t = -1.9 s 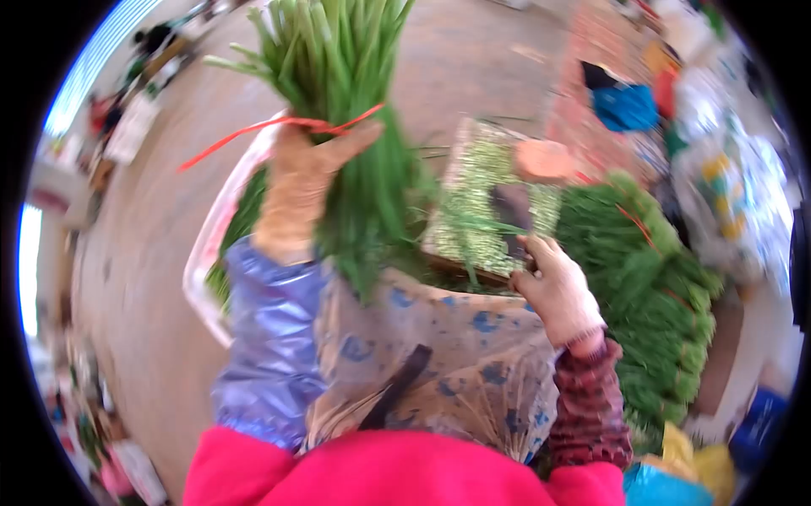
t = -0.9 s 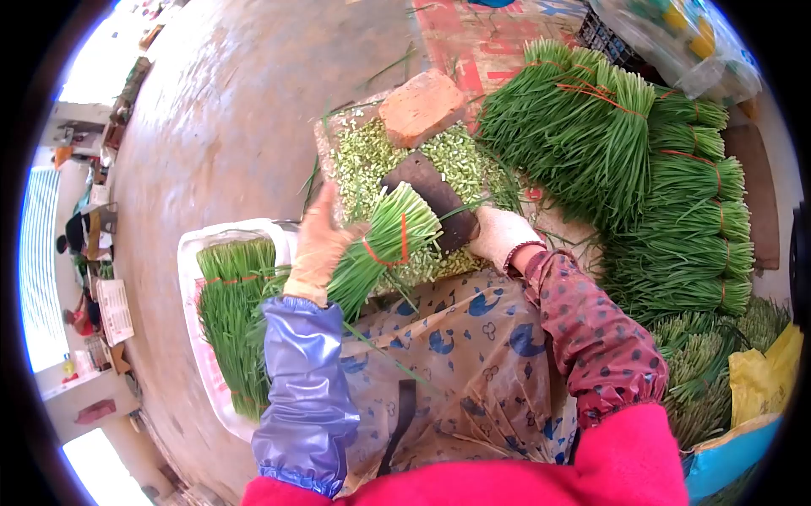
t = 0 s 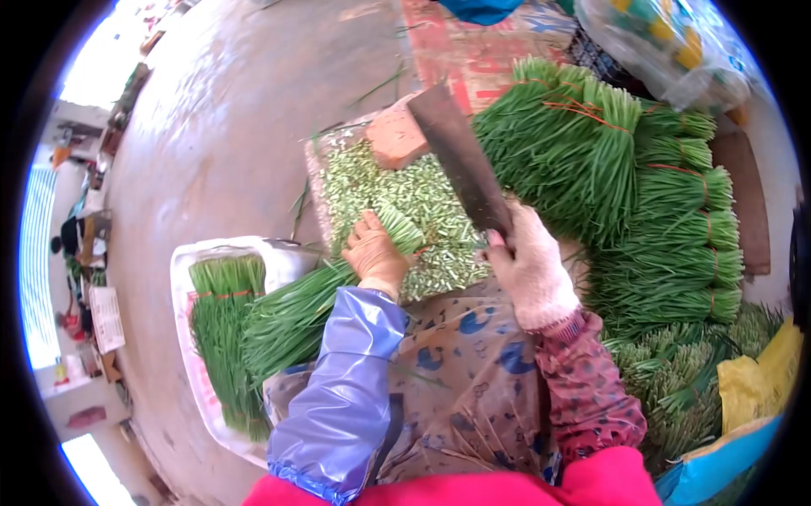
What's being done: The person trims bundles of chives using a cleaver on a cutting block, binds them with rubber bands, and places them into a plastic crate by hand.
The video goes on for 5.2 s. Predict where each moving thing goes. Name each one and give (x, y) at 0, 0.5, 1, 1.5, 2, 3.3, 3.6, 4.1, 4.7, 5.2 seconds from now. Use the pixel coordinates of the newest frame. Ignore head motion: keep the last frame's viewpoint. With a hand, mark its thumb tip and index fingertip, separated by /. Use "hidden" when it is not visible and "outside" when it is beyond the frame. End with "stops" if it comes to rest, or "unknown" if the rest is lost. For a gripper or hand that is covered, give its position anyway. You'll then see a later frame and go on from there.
chive bundle with red tie: (327, 288) (305, 296) (306, 296) (321, 285) (310, 293) (316, 431) (313, 451) (309, 440) (294, 460) (292, 454)
cleaver with wooden handle: (464, 164) (417, 226) (421, 228) (403, 210) (392, 209) (392, 264) stops
left hand: (413, 258)/(363, 210) (412, 259)/(368, 220) (414, 258)/(383, 237) (401, 254)/(388, 239) (406, 255)/(381, 233) (288, 497)/(253, 445) (311, 480)/(296, 432) (270, 436)/(265, 412) (271, 447)/(268, 422) (255, 452)/(254, 422)
right hand: (490, 238)/(496, 212) (458, 285)/(464, 268) (457, 279)/(466, 267) (434, 248)/(441, 244) (427, 244)/(429, 240) (341, 434)/(329, 418) (347, 461)/(330, 447) (399, 390)/(393, 370) (353, 481)/(336, 479) outside

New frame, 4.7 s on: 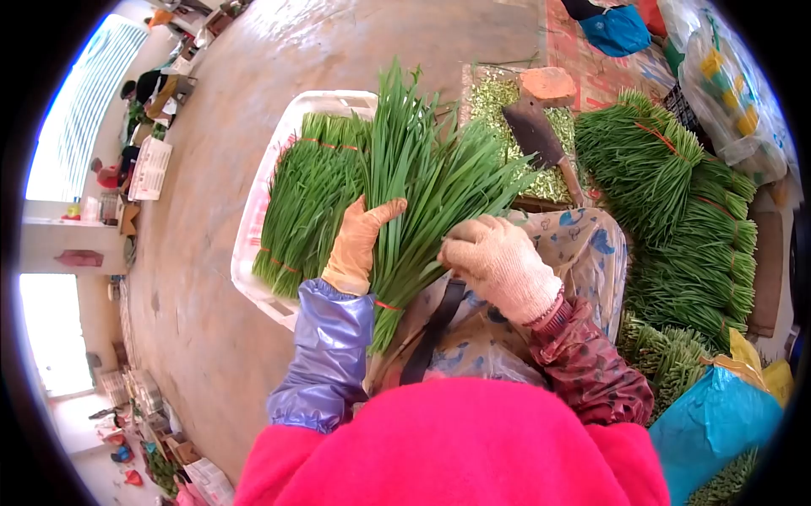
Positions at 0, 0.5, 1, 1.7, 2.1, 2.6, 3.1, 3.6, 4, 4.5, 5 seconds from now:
chive bundle with red tie: (416, 221) (409, 222) (399, 213) (397, 215) (426, 237) (451, 264) (447, 278) (437, 277) (439, 313) (423, 277) (459, 256)
left hand: (402, 199)/(402, 186) (382, 196)/(387, 181) (371, 201)/(374, 185) (364, 197)/(366, 184) (389, 256)/(383, 233) (428, 253)/(430, 181) (452, 259)/(428, 197) (442, 240)/(426, 199) (442, 246)/(427, 199) (418, 251)/(401, 191) (446, 274)/(459, 225)
right hand: (464, 262)/(454, 249) (410, 335)/(405, 339) (424, 258)/(428, 229) (438, 267)/(440, 237) (425, 285)/(426, 251) (485, 225)/(474, 210) (573, 211)/(573, 204) (475, 286)/(472, 274) (461, 280)/(459, 277) (461, 283)/(453, 270) (394, 324)/(386, 316)

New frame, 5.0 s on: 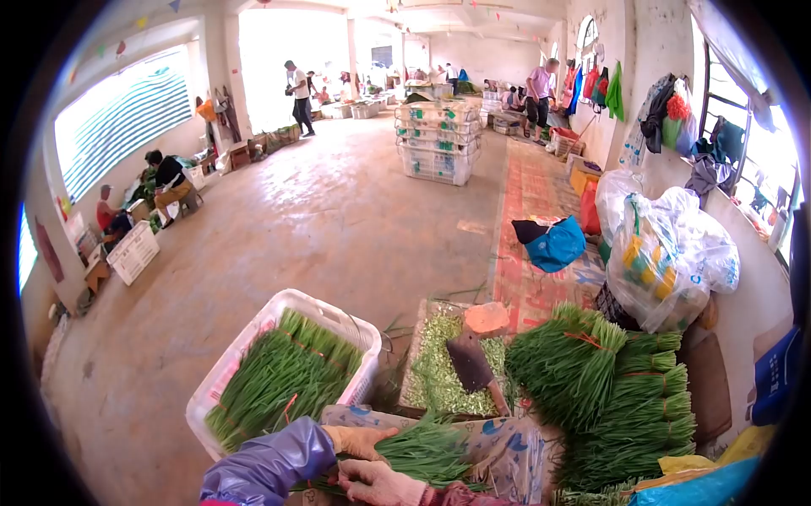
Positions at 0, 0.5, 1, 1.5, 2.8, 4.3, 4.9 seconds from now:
chive bundle with red tie: (399, 453) (368, 435) (347, 426) (357, 428) (346, 431) (361, 431) (368, 438)
left hand: (387, 465)/(400, 432) (360, 417)/(352, 400) (338, 404)/(332, 391) (353, 411)/(347, 399) (332, 400)/(332, 393) (360, 411)/(353, 399) (368, 412)/(366, 408)
right hand: (346, 491)/(340, 485) (336, 496)/(332, 495) (420, 445)/(423, 438) (377, 431)/(379, 424) (364, 466)/(367, 438) (371, 463)/(371, 460) (395, 450)/(404, 447)

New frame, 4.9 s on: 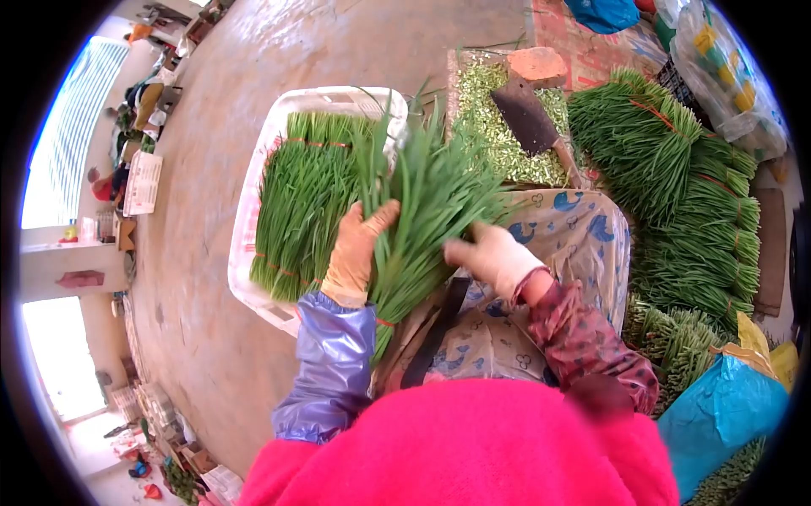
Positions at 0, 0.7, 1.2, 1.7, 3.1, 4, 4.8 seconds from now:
chive bundle with red tie: (408, 240) (473, 279) (470, 265) (442, 270) (458, 295) (444, 260) (403, 253)
left hand: (397, 202)/(398, 197) (478, 267)/(462, 204) (467, 247)/(457, 208) (420, 212)/(421, 206) (461, 257)/(446, 191) (423, 235)/(418, 201) (340, 306)/(330, 272)
right hand: (447, 251)/(460, 242) (493, 205)/(486, 215) (608, 186)/(606, 174) (506, 281)/(504, 231) (475, 223)/(471, 228) (519, 278)/(524, 225) (449, 275)/(440, 234)

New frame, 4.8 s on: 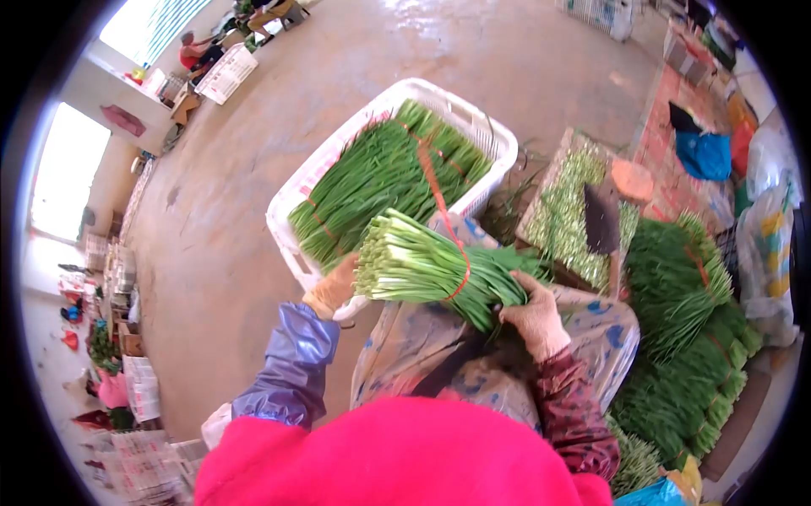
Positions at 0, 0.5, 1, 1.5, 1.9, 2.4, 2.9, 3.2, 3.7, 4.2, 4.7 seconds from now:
chive bundle with red tie: (466, 276) (469, 254) (468, 270) (500, 265) (498, 257) (513, 242) (459, 208) (381, 172) (309, 226) (428, 195) (444, 189)
left hand: (383, 289)/(392, 256) (449, 265)/(474, 205) (434, 270)/(485, 213) (501, 300)/(503, 224) (492, 294)/(492, 223) (505, 269)/(459, 197) (448, 203)/(428, 176) (370, 161)/(347, 137) (311, 218)/(312, 180) (434, 183)/(439, 171) (459, 195)/(457, 159)
right hand: (497, 313)/(503, 277) (485, 322)/(489, 283) (534, 249)/(542, 207) (489, 274)/(566, 166) (478, 333)/(520, 264) (508, 292)/(546, 252) (505, 337)/(522, 286) (560, 328)/(576, 296) (537, 342)/(550, 327) (533, 334)/(544, 323) (537, 317)/(540, 314)

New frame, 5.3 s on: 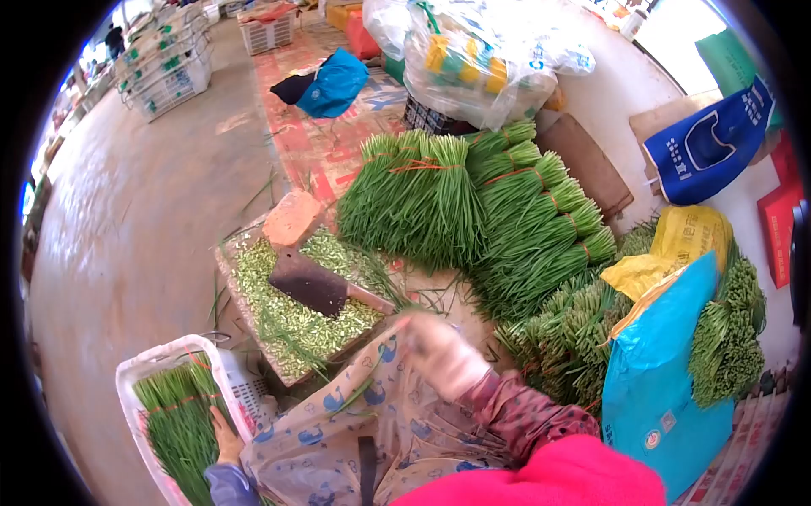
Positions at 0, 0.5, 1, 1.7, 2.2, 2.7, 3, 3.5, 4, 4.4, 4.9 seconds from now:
cleaver with wooden handle: (313, 285) (313, 285) (313, 285) (314, 286) (315, 286) (320, 281) (331, 272) (342, 215) (319, 263) (316, 275) (313, 279)
chive bundle with red tie: (454, 196) (453, 191) (455, 192) (261, 294) (243, 374) (296, 347) (293, 343) (276, 344) (264, 359) stops
left hand: (239, 424)/(201, 402) (256, 419)/(242, 403) (256, 414)/(243, 404) (304, 379)/(219, 325) (259, 395)/(203, 347) (312, 344)/(279, 310) (301, 351)/(269, 314) (309, 324)/(255, 280) (326, 307)/(270, 281) (317, 307)/(283, 290) (316, 303)/(294, 292)
right hand: (409, 348)/(406, 321) (451, 216)/(475, 201) (449, 204)/(461, 198) (349, 320)/(333, 261) (349, 345)/(348, 320) (355, 293)/(352, 281) (347, 288)/(346, 273) (368, 247)/(368, 231) (361, 267)/(356, 250) (361, 280)/(353, 264) (358, 287)/(357, 278)

